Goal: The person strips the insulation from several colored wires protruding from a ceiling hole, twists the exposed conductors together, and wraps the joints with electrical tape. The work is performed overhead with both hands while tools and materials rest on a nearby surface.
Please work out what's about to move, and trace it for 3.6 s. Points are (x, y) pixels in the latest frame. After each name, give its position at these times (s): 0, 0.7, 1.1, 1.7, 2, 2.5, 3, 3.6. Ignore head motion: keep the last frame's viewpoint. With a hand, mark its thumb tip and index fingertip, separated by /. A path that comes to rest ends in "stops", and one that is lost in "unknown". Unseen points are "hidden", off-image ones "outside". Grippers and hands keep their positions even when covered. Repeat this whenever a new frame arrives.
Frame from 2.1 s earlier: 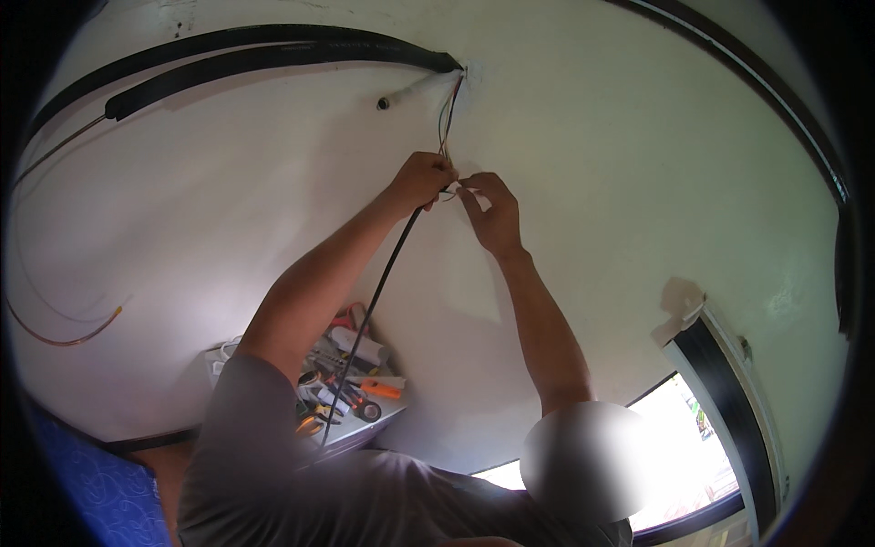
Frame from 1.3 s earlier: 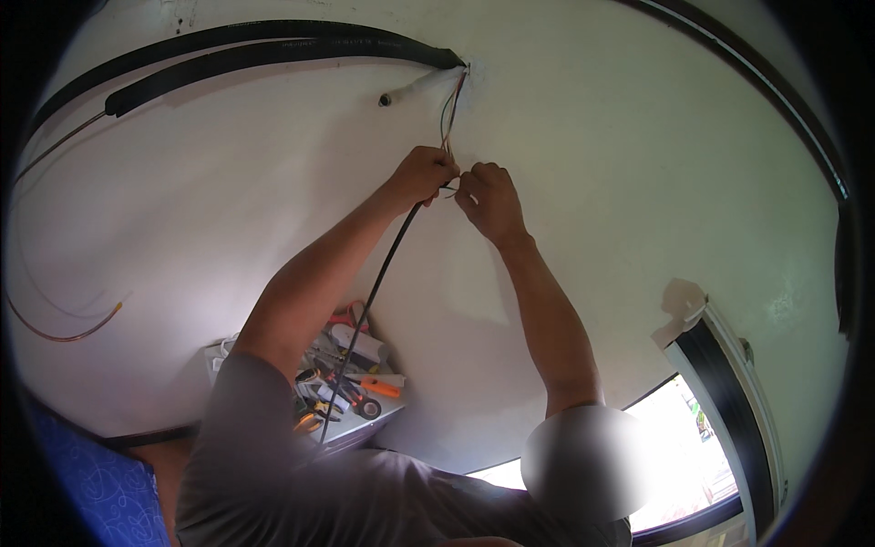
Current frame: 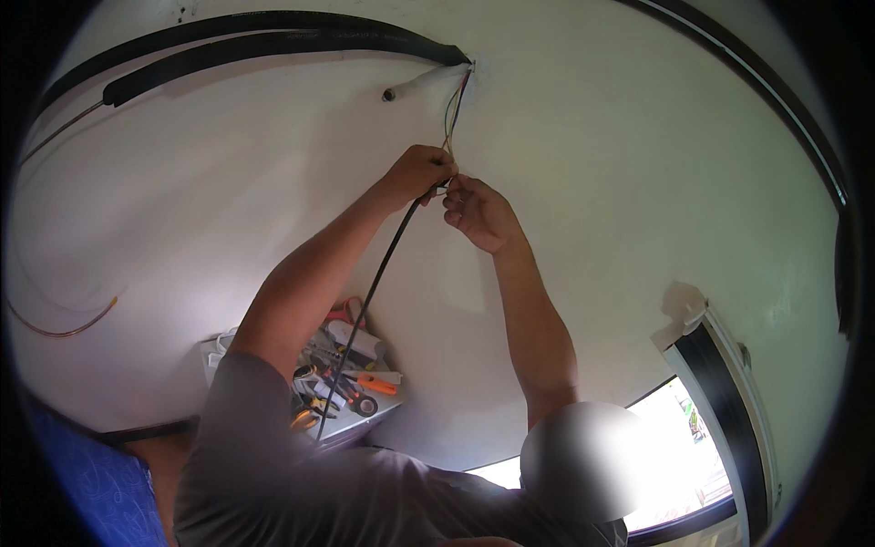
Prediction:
left hand: (456, 170)/(452, 180) (453, 173)/(451, 181) (451, 171)/(448, 179) (451, 165)/(448, 175) (451, 166)/(449, 175) (440, 169)/(441, 176) (436, 170)/(436, 176) (428, 181)/(431, 176)
right hand: (465, 176)/(456, 188) (461, 184)/(456, 187) (454, 184)/(456, 180) (463, 184)/(466, 175) (468, 183)/(460, 174) (459, 177)/(451, 173) (446, 174)/(437, 175) (445, 174)/(437, 174)

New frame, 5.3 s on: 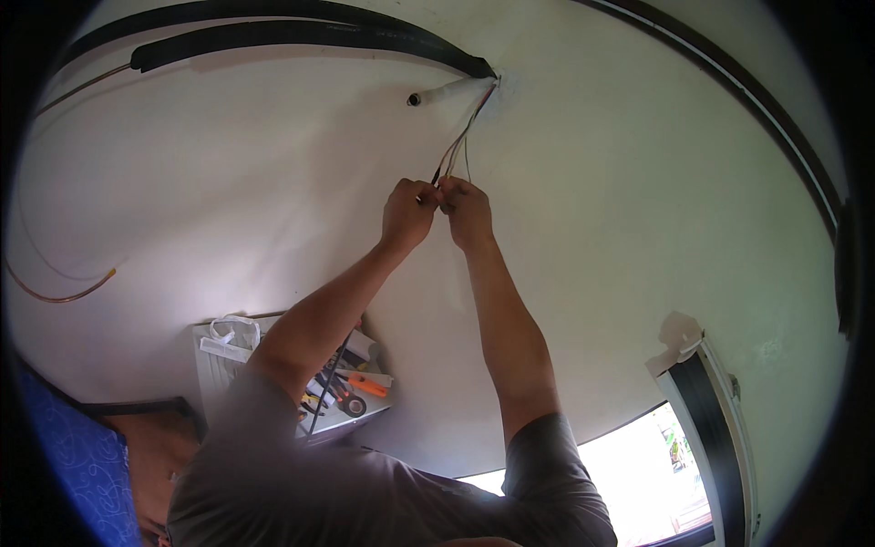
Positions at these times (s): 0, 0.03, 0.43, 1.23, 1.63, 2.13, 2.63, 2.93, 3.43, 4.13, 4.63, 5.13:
black sheathed cable: (340, 351) (340, 351) (341, 349) (370, 293) (367, 287) (370, 284) (372, 285) (366, 284) (374, 291) (367, 304) (371, 306) (356, 310)
left hand: (436, 197)/(434, 194) (435, 197)/(433, 194) (432, 193)/(431, 194) (431, 186)/(425, 181) (432, 168)/(433, 167) (436, 170)/(437, 170) (427, 170)/(433, 166) (416, 175)/(422, 168) (418, 188)/(415, 183) (429, 184)/(431, 187) (419, 179)/(420, 182) (395, 167)/(403, 163)
right hand: (445, 189)/(439, 185) (444, 189)/(438, 184) (442, 181)/(433, 182) (442, 196)/(434, 190) (442, 183)/(430, 180) (435, 181)/(424, 182) (431, 170)/(417, 180) (424, 180)/(411, 183) (424, 184)/(418, 187) (437, 180)/(427, 180) (436, 172)/(429, 170) (436, 154)/(431, 159)

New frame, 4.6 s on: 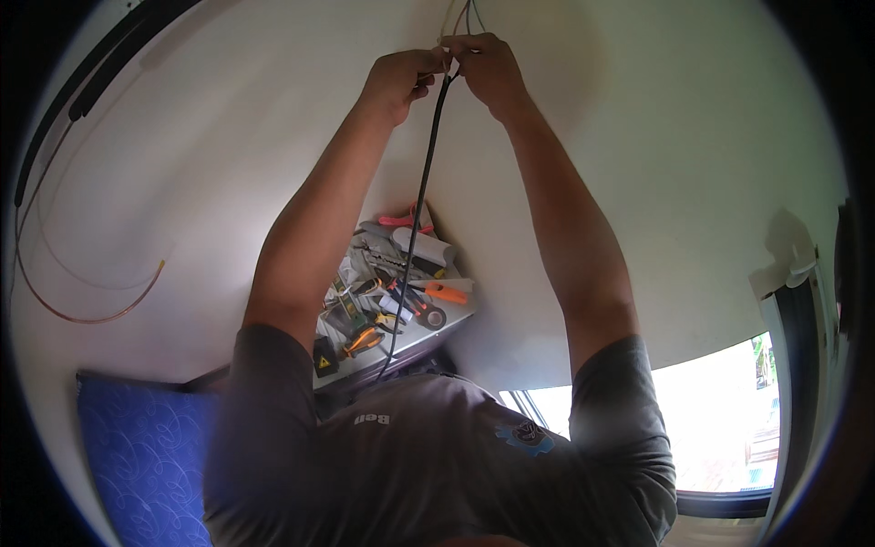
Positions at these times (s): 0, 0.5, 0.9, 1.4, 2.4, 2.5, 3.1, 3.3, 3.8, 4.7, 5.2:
black electrical tape roll: (432, 317) (432, 317) (432, 317) (434, 317) (443, 49) (443, 48) (439, 41) (434, 26) (416, 22) (422, 42) (439, 34)
black sheathed cable: (418, 212) (405, 219) (393, 220) (397, 220) (413, 194) (413, 192) (417, 192) (422, 186) (422, 186) (422, 187) (423, 176)
bunch of colored wires: (462, 16) outside (448, 5) (453, 3) outside outside outside stops
left hand: (437, 59)/(442, 62) (409, 55)/(417, 48) (402, 51)/(410, 42) (411, 48)/(418, 57) (425, 60)/(439, 59) (430, 59)/(441, 58) (433, 51)/(437, 52) (434, 48)/(438, 50) (450, 46)/(457, 48) (440, 60)/(450, 60) (435, 53)/(443, 54)
right hand: (454, 45)/(447, 46) (451, 28)/(447, 35) (459, 52)/(449, 60) (436, 337)/(440, 321) (466, 47)/(466, 49) (460, 43)/(464, 48) (456, 48)/(446, 38) (466, 42)/(448, 29) (453, 42)/(440, 25) (429, 37)/(451, 48) (470, 32)/(453, 31)

